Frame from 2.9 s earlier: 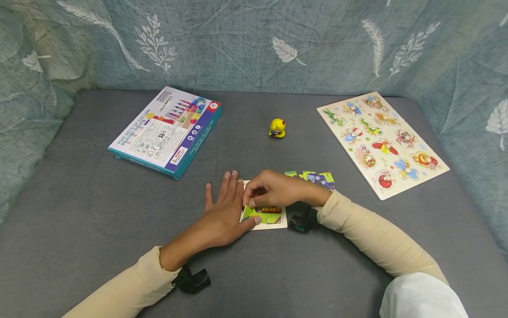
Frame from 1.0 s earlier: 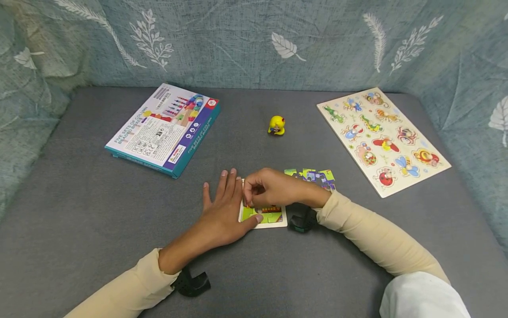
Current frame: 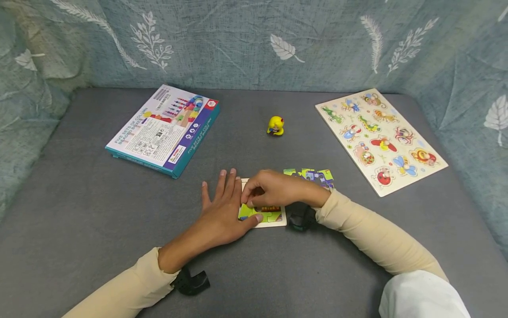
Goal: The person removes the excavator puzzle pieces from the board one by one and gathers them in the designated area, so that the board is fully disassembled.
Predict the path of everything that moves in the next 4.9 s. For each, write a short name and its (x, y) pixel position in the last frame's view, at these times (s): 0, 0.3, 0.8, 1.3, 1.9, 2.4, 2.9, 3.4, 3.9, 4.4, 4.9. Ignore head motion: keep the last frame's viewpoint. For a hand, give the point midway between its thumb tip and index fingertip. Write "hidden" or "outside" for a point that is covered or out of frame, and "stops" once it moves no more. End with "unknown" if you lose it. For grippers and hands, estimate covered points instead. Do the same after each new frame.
green puzzle piece with blue corner: (246, 212) (247, 211) (247, 211) (246, 210) (246, 210) (253, 201) (269, 203) (290, 206) (299, 212) stops
right hand: (238, 203) (238, 201) (238, 202) (238, 201) (238, 200) (244, 191) (258, 192) (275, 196) (283, 202) (284, 199) (276, 195)

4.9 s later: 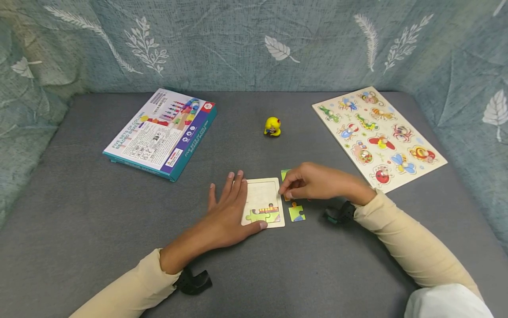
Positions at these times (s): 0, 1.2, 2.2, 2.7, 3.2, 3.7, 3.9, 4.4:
green puzzle piece with side tabs: (260, 216) (260, 216) (258, 212) (260, 211) (267, 205) (284, 200) (290, 203) (301, 203)
right hand: (273, 196) (245, 201) (246, 205) (247, 207) (254, 198) (266, 191) (272, 194) (282, 196)

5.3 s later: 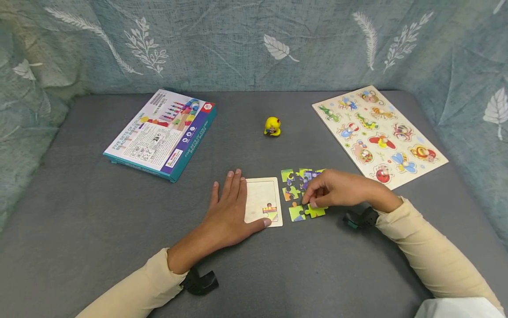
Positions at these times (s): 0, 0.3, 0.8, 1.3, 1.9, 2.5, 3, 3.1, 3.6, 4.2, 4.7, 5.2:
right hand: (296, 204) (297, 203) (300, 199) (298, 195) (282, 187) (267, 194) (262, 198) (261, 198) (258, 199) (257, 202) (258, 208) (262, 205)

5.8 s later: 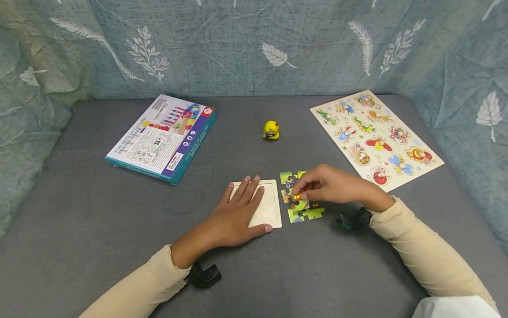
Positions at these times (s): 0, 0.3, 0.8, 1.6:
green puzzle piece with orange track: (299, 201) (313, 201) (322, 204) (332, 209)
right hand: (286, 195) (294, 192) (306, 197) (315, 201)

